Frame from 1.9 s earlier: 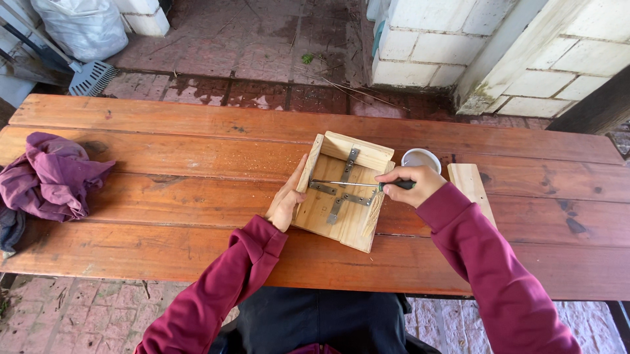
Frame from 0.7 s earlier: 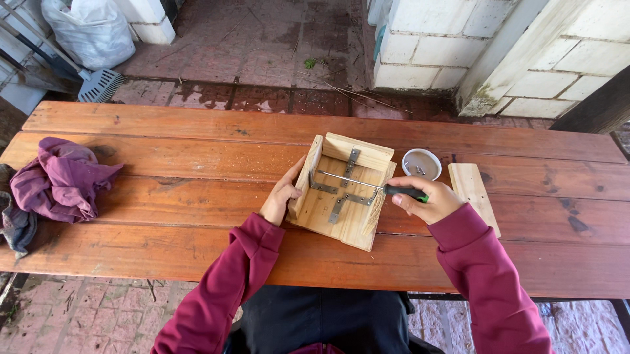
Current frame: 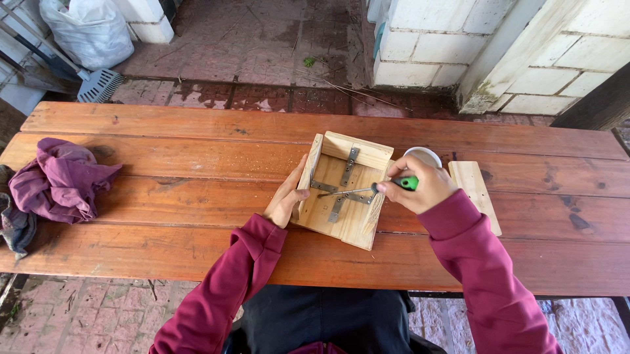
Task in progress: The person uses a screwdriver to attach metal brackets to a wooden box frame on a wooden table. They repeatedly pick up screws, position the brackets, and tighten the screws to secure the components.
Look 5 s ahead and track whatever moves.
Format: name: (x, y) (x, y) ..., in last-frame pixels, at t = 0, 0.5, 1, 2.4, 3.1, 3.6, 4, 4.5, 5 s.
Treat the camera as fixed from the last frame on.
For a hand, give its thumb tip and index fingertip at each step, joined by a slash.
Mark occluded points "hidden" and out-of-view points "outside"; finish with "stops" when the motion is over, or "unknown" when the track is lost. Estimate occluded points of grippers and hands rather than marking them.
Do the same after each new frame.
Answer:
green and black screwdriver: (372, 189) (352, 161) (329, 150) (321, 147) (322, 147) (325, 150) (331, 146) (327, 150) (325, 150)
wooden box frame: (345, 192) (343, 193) (342, 196) (334, 199) (337, 197) stops
right hand: (379, 185)/(386, 174) (350, 136)/(370, 146) (319, 117)/(317, 124) (323, 90)/(311, 113) (322, 101)/(322, 106) (335, 97)/(325, 109) (355, 89)/(329, 108) (339, 101)/(326, 107) (331, 98)/(327, 105)

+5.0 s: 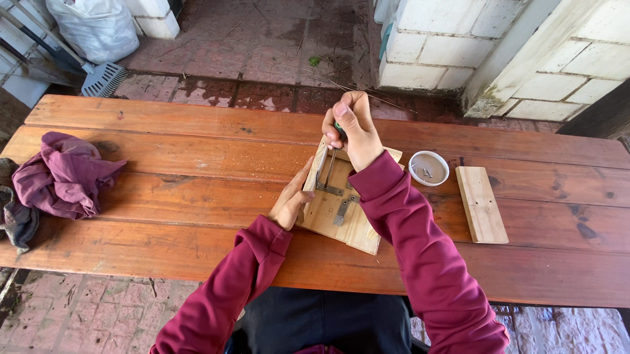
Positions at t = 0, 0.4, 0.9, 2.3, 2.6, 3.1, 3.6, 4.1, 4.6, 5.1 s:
green and black screwdriver: (335, 151) (333, 153) (339, 154) hidden hidden (411, 203) stops
right hand: (343, 99)/(338, 106) (349, 102)/(333, 112) (344, 124)/(346, 121) (383, 172)/(389, 169) (329, 184)/(333, 181) (335, 185)/(335, 180) (337, 187)/(335, 182) (337, 189)/(331, 181) (337, 190)/(329, 180) (336, 186)/(329, 174)

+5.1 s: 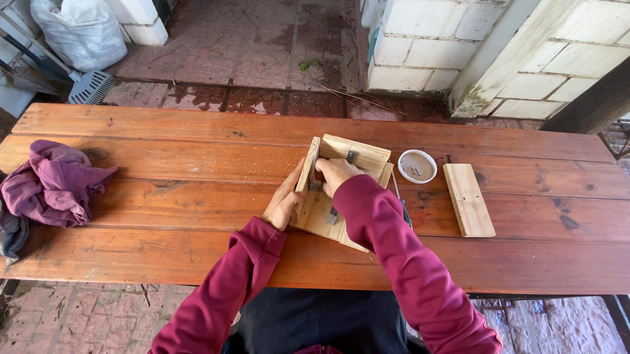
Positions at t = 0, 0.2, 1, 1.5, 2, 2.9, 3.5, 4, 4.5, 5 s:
green and black screwdriver: (401, 201) (401, 201) (401, 201) (401, 201) (401, 201) (399, 201) (381, 198) (368, 196) (402, 191) (406, 219)
small wooden side panel: (307, 175) (307, 175) (306, 177) (308, 178) (310, 178) (307, 176) (304, 177) (303, 177) (296, 177) (289, 186)
metal L-bracket: (314, 184) (314, 184) (314, 184) (314, 184) (314, 184) (314, 184) (314, 184) (314, 184) (309, 182) (296, 187)
small screw: hidden (325, 176) (367, 195) (441, 155) hidden hidden hidden hidden hidden hidden
left hand: (303, 195)/(306, 157) (303, 196)/(306, 158) (303, 196)/(305, 159) (305, 198)/(307, 161) (307, 196)/(308, 158) (305, 193)/(305, 157) (297, 193)/(301, 157) (294, 191)/(300, 157) (288, 191)/(293, 169) (276, 197)/(282, 183)
right hand: (328, 186)/(321, 174) (329, 183)/(327, 179) (372, 197)/(374, 189) (441, 156)/(446, 149) (419, 167)/(419, 162) (391, 219)/(406, 199) (392, 203)/(389, 192) (381, 200)/(376, 192) (404, 220)/(400, 203) (377, 219)/(381, 201)

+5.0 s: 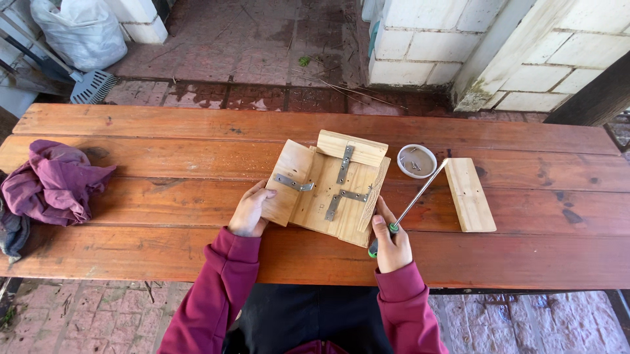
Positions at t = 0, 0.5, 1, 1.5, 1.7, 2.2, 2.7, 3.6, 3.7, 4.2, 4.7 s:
green and black screwdriver: (404, 214) (406, 168) (400, 181) (440, 196) (412, 207) (366, 201) (349, 204) (345, 204) stops
wooden box frame: (343, 189) (341, 159) (336, 153) stops
small wooden side panel: (287, 183) (291, 164) (305, 192) (340, 219) (340, 219) (346, 219) (340, 221) (334, 221) stops
metal L-bracket: (294, 184) (300, 164) (304, 196) (334, 221) (333, 220) (334, 225) stops
left hand: (274, 194)/(280, 179) (279, 177)/(283, 165) (281, 183)/(290, 181) (333, 212)/(334, 202) (326, 208)/(328, 205) (337, 222)/(343, 218) (339, 229)/(340, 223) stops
right hand: (375, 215)/(379, 196) (377, 178)/(376, 155) (392, 196)/(410, 193) (471, 195)/(501, 180) (438, 190)/(457, 169) (375, 181)/(381, 159) (362, 169)/(355, 185) (356, 161)/(341, 179) (353, 160)/(346, 184) (370, 154)/(350, 178) (373, 156)/(345, 165)

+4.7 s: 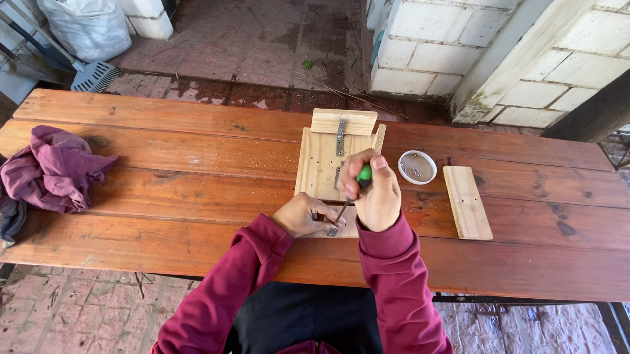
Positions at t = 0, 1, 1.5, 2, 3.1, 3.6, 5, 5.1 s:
green and black screwdriver: (350, 200) (348, 196) (346, 196) (350, 194) (344, 194) (336, 194) (397, 187) (395, 190)
right hand: (379, 159)/(351, 166) (371, 152)/(342, 166) (372, 157)/(347, 165) (381, 151)/(351, 163) (331, 203)/(329, 190) (333, 204)/(336, 194) (400, 207)/(404, 199) (399, 206)/(403, 199)

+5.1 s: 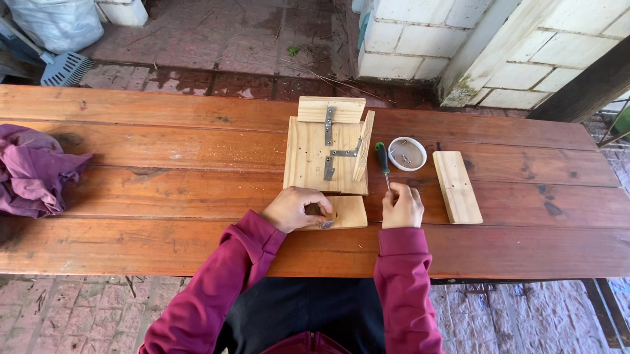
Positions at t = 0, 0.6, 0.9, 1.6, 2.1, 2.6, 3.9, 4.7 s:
small screw: (327, 218) (325, 218) hidden hidden hidden hidden (416, 152) hidden
left hand: (327, 223)/(332, 213) (324, 221)/(335, 187) (324, 220)/(335, 188) (321, 222)/(335, 189) (320, 223)/(336, 188) (318, 225)/(334, 187) (322, 225)/(339, 193) (321, 237)/(334, 210)
right hand: (391, 193)/(394, 186) (324, 215)/(325, 212) (316, 211)/(326, 210) (324, 213)/(324, 214) (322, 218)/(324, 217) (328, 219)/(323, 215) (420, 158)/(419, 150) (375, 172)/(386, 163)

